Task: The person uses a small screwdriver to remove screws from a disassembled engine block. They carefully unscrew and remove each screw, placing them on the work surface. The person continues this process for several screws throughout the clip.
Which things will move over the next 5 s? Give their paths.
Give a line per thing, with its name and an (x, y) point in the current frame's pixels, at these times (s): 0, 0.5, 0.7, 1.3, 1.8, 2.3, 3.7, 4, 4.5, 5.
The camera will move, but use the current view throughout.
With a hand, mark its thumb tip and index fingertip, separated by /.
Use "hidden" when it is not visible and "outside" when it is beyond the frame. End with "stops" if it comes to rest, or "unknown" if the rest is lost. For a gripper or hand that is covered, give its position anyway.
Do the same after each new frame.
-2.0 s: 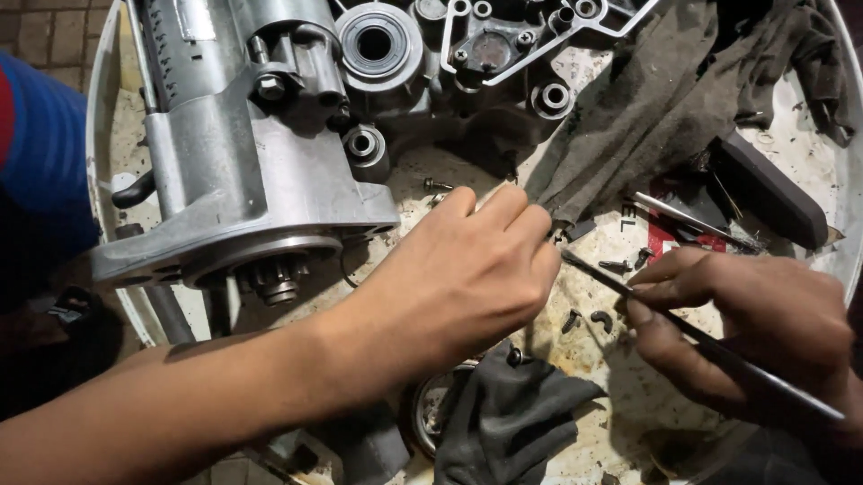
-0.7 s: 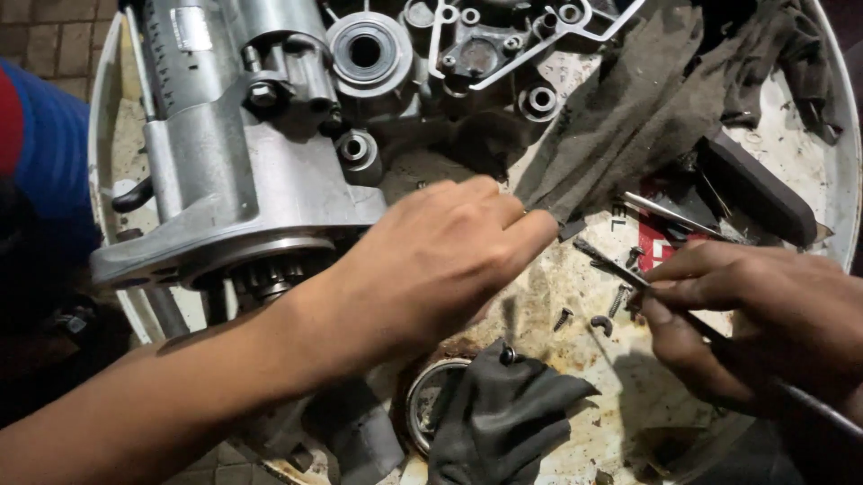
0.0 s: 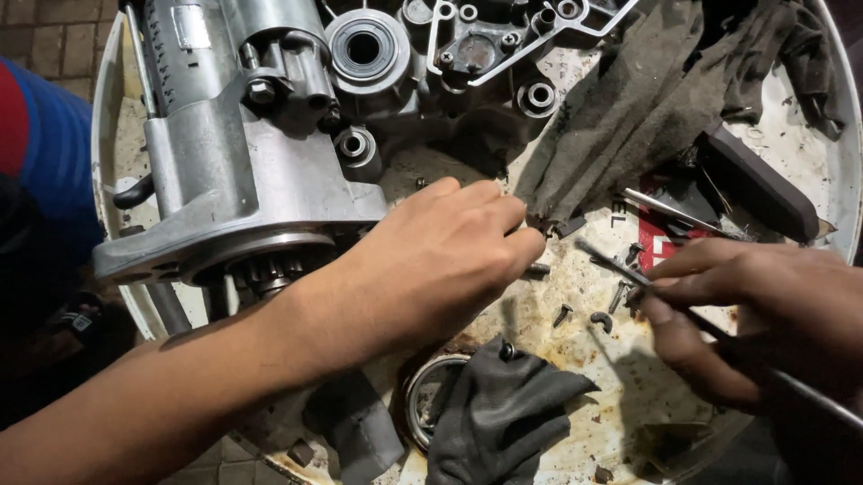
thin metal-handled brush: (717, 337) (685, 343) (660, 345) (671, 352) (687, 327) (690, 322) (671, 342) (677, 344) (667, 335) (686, 325)
left hand: (499, 257)/(503, 258) (507, 253)/(497, 266) (510, 254)/(496, 267) (502, 259)/(505, 265) (499, 258)/(500, 269) (505, 264)/(504, 269) (498, 252)/(496, 268) (503, 253)/(496, 266) (503, 254)/(493, 274) (506, 261)/(499, 276)
right hand: (648, 310)/(667, 301) (614, 304)/(648, 314) (586, 313)/(629, 323) (599, 325)/(656, 341) (608, 310)/(627, 318) (613, 302)/(646, 315) (597, 311)/(624, 326) (602, 321)/(618, 329) (593, 304)/(616, 316) (608, 307)/(615, 282)

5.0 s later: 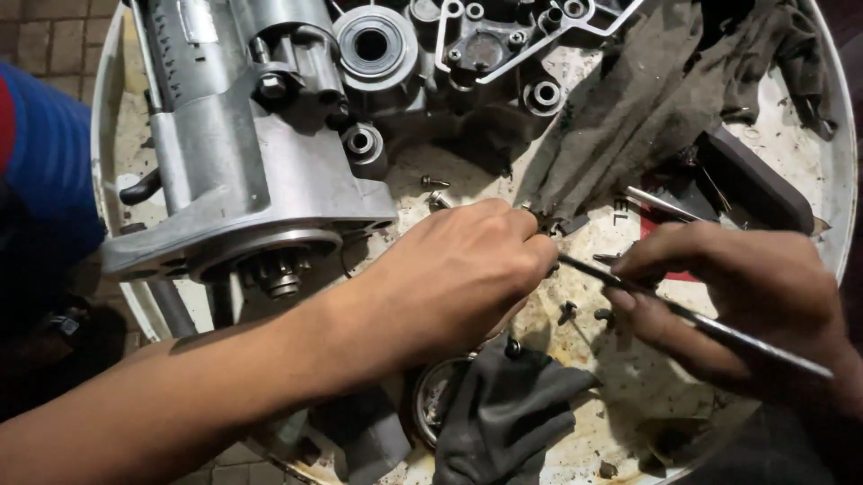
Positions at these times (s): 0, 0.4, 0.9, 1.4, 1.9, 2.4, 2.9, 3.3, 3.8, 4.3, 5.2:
thin metal-handled brush: (693, 318) (701, 254) (692, 246) (698, 255) (708, 260) (721, 289) (705, 312) stops
right hand: (616, 301)/(623, 276) (625, 288)/(626, 272) (605, 262)/(619, 251) (610, 278)/(623, 262) (619, 262)/(640, 253) (644, 276)/(683, 271) (618, 279)/(607, 270) (610, 267)/(608, 257) (617, 259)/(662, 292) (609, 264)/(639, 286) (609, 263)/(648, 289)

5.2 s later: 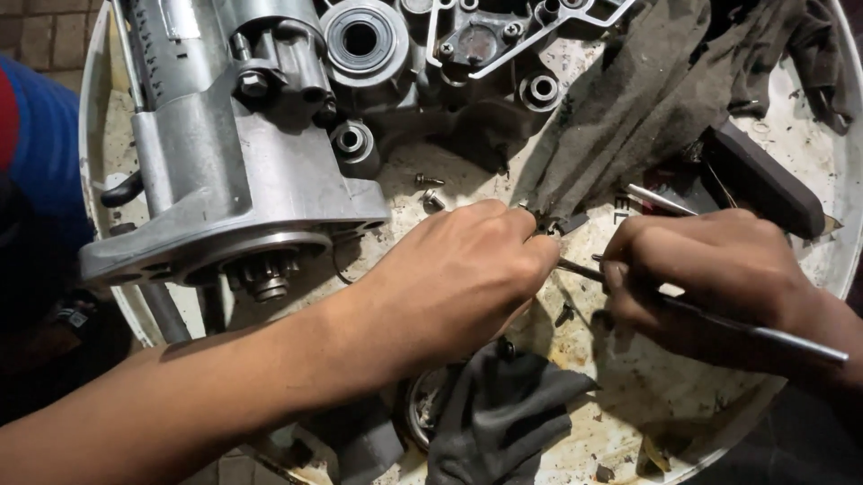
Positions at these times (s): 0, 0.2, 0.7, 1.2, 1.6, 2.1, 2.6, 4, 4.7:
thin metal-handled brush: (701, 314) (708, 316) (715, 312) (701, 333) (696, 329) (680, 332) (677, 343) stops
left hand: (508, 256)/(509, 269) (516, 258)/(506, 269) (516, 260)/(511, 268) (511, 256)/(512, 270) (503, 255)/(516, 264) (512, 257)/(508, 268) (514, 261)/(520, 267) (490, 256)/(511, 268) (497, 257)/(508, 271)
right hand: (606, 266)/(646, 294) (609, 279)/(634, 289) (618, 261)/(655, 288) (613, 258)/(666, 306) (606, 261)/(649, 306) (589, 289)/(637, 308) (601, 291)/(652, 310) (599, 310)/(653, 329) (593, 313)/(655, 325)

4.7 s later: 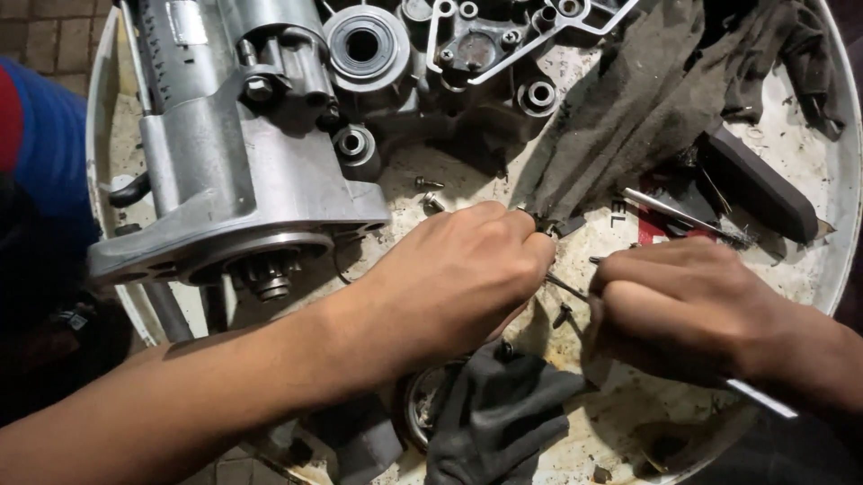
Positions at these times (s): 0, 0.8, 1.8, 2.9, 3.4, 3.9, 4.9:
thin metal-handled brush: (670, 348) (662, 344) (668, 346) (731, 271) (757, 213) (761, 257) (727, 195)
large olive-grey rag: (653, 104) (653, 104) (653, 104) (653, 104) (678, 96) (684, 93) (677, 88)
left hand: (496, 260)/(506, 273) (506, 259)/(510, 271) (495, 259)/(512, 268) (540, 241)/(537, 213) (580, 201)/(590, 187) (603, 201)/(599, 196) (595, 184)/(608, 176)
right hand: (588, 313)/(649, 325) (592, 297)/(642, 316) (595, 306)/(662, 323) (667, 221)/(715, 273) (728, 156)/(713, 225) (691, 209)/(705, 246) (758, 133)/(698, 210)

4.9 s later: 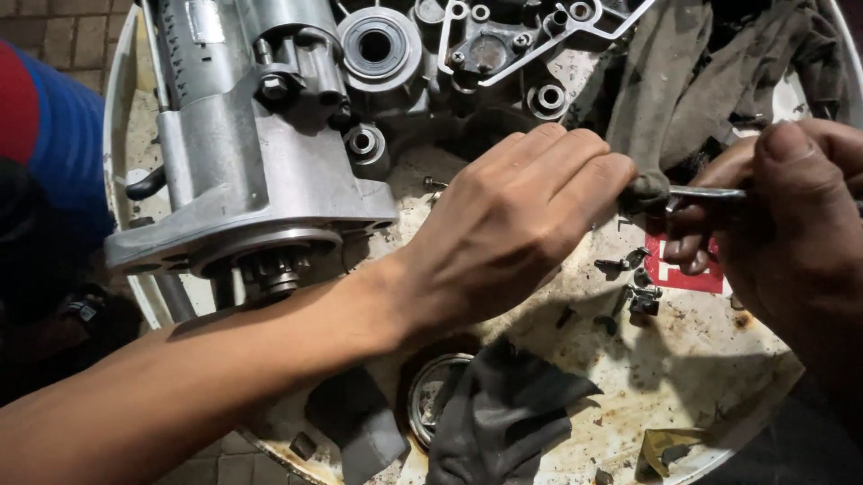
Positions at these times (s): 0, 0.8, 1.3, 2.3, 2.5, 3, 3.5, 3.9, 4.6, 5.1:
thin metal-handled brush: (735, 195) (715, 171) (726, 191) (711, 207) (772, 188) (723, 221) (722, 216) (742, 203) (762, 246) (733, 218)
small metal bushing: hidden hidden hidden hidden (620, 172) (640, 183) (646, 196) (649, 203) (645, 181) (646, 203)
left hand: (603, 181)/(616, 174) (618, 185)/(580, 195) (606, 182)/(617, 168) (628, 224)/(630, 215) (611, 205)/(604, 189) (613, 204)/(640, 159) (621, 209)/(650, 167) (619, 223)/(651, 175) (614, 199)/(648, 151) (623, 196)/(645, 174)
right hand: (768, 133)/(706, 210) (813, 96)/(747, 192) (820, 125)/(723, 207) (753, 131)/(723, 224) (786, 200)/(791, 203) (757, 189)/(704, 250) (843, 219)/(696, 249) (837, 196)/(705, 236) (776, 252)/(699, 286) (834, 215)/(695, 246)

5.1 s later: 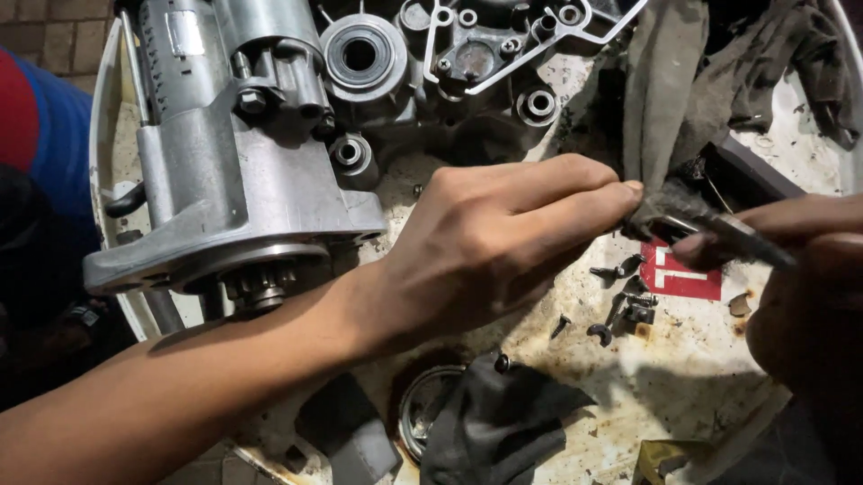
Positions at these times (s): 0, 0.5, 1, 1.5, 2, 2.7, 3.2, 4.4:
thin metal-handled brush: (728, 229) (717, 234) (779, 224) (749, 291) (707, 260) (695, 362) (658, 383) (704, 280)
large olive-grey rag: (685, 86) (697, 86) (692, 93) (665, 105) stops
left hand: (610, 212)/(632, 190) (608, 225)/(639, 187) (639, 248)/(650, 187) (658, 295)/(682, 239) (620, 238)/(585, 248) (519, 302)/(501, 286) (527, 293)/(503, 285) (530, 305)/(506, 278)
right hand: (831, 230)/(690, 255) (843, 239)/(690, 270) outside/(747, 245) (753, 310)/(708, 293) (812, 292)/(807, 287) (622, 351)/(635, 329) (590, 362)/(614, 356) (617, 304)/(627, 282)

